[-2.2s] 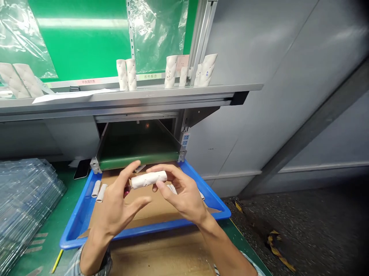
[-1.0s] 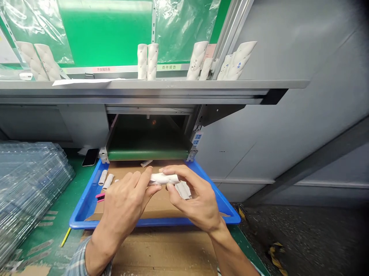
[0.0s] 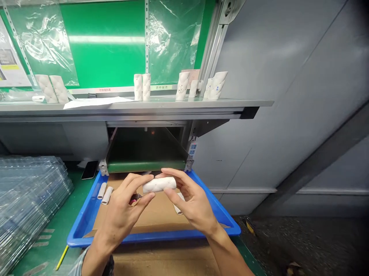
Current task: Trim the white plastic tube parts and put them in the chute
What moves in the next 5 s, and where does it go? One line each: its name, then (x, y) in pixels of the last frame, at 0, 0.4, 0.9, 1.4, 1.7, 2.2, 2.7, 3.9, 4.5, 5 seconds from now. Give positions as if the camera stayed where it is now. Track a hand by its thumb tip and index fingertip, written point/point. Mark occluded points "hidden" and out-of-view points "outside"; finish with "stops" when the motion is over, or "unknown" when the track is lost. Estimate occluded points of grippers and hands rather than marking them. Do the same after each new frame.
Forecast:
white plastic tube: (160, 185) (151, 190) (155, 191) (153, 196) (153, 196) (153, 195) (155, 195) (154, 195) (158, 192) (159, 194)
pink utility knife: (134, 200) (136, 202) (124, 199) (121, 202) (122, 204) (120, 203) (124, 204) (128, 204) stops
left hand: (151, 191)/(153, 177) (154, 192)/(151, 183) (154, 198)/(143, 198) (156, 200)/(141, 202) (155, 200)/(142, 204) (154, 200)/(140, 206) (155, 200)/(143, 206) (155, 199)/(152, 191) (147, 195)/(152, 177) (149, 198)/(156, 183)
right hand: (163, 188)/(161, 171) (154, 195)/(152, 183) (155, 198)/(148, 183) (156, 200)/(145, 185) (157, 200)/(146, 186) (157, 200)/(148, 188) (157, 197)/(152, 186) (155, 200)/(156, 188) (156, 192)/(159, 184) (157, 192)/(159, 185)

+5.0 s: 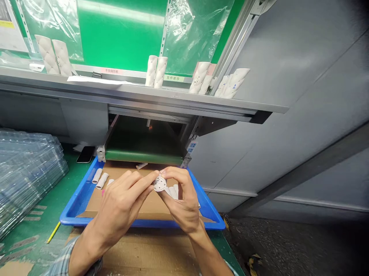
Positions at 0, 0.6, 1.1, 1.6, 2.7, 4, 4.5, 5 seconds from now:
white plastic tube: (159, 184) (158, 183) (160, 182) (159, 185) (160, 188) (164, 190) (153, 186) (152, 187)
pink utility knife: (129, 189) (129, 190) (123, 195) (122, 196) (136, 187) (139, 197) (129, 186) (133, 191)
left hand: (150, 187)/(159, 174) (147, 185)/(156, 173) (149, 188)/(154, 174) (145, 186)/(150, 173) (147, 184)/(152, 171) (153, 194)/(159, 179) (145, 177)/(148, 184) (152, 189)/(153, 179)
right hand: (157, 183)/(161, 176) (157, 182)/(161, 176) (160, 180)/(162, 178) (161, 182)/(162, 179) (156, 190)/(158, 177) (157, 195)/(161, 178) (152, 191)/(150, 178) (151, 191)/(152, 174)

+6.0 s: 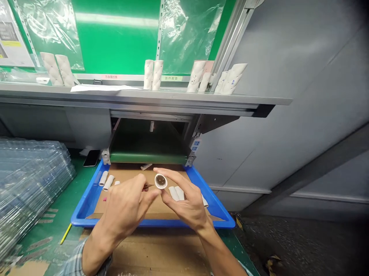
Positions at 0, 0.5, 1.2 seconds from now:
left hand: (155, 187)/(145, 194) (162, 191)/(142, 195) (161, 191)/(148, 184)
right hand: (159, 186)/(156, 172) (157, 191)/(151, 176) (160, 185)/(165, 165)

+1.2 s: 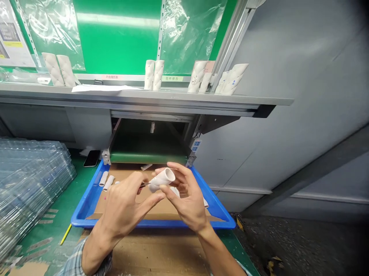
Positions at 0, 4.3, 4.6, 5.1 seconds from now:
white plastic tube: (161, 179) (120, 195) (120, 195) hidden
white plastic tube: (153, 127) (130, 153) (145, 178) (174, 179)
pink utility knife: (130, 189) hidden (99, 243) (136, 187)
left hand: (162, 191)/(149, 185) (126, 252)/(125, 267) (112, 225)/(118, 213) (158, 183)/(157, 172)
right hand: (161, 185)/(166, 166) (132, 160)/(129, 152) (146, 184)/(141, 174) (171, 186)/(166, 174)

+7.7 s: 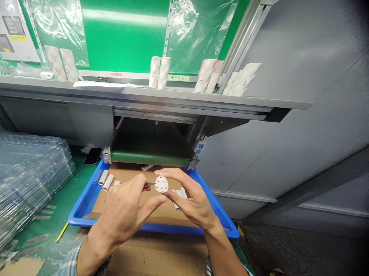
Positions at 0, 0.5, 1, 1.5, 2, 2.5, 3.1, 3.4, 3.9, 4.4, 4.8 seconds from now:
pink utility knife: (135, 189) (127, 197) (128, 196) (125, 193) (126, 194) (128, 196) (129, 195) (131, 189) (130, 189) (125, 192) (124, 192)
left hand: (162, 193)/(147, 192) (164, 193)/(145, 197) (163, 194)/(148, 200) (163, 194)/(143, 195) (163, 195)/(146, 197) (163, 196)/(148, 198) (160, 191)/(149, 197) (153, 187)/(152, 187) (146, 185)/(154, 170) (148, 189)/(158, 176) (146, 189)/(157, 177)
right hand: (162, 190)/(158, 176) (160, 191)/(159, 178) (160, 190)/(160, 177) (156, 193)/(150, 180) (157, 196)/(150, 180) (158, 194)/(153, 179) (157, 194)/(154, 176) (157, 188)/(156, 173) (159, 188)/(159, 171) (161, 189)/(157, 176) (162, 190)/(155, 177)

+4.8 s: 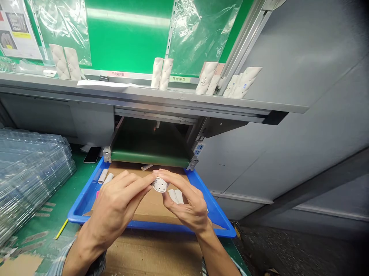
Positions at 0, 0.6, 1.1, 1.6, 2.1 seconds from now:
pink utility knife: (126, 190) (136, 198) (134, 182) (126, 191) (126, 194)
left hand: (147, 188)/(158, 176) (161, 202)/(169, 196) (146, 178)/(140, 176) (165, 192)/(142, 193) (162, 190)/(140, 196)
right hand: (162, 188)/(156, 176) (161, 197)/(165, 163) (157, 184)/(160, 168) (156, 191)/(153, 174) (155, 192)/(152, 173)

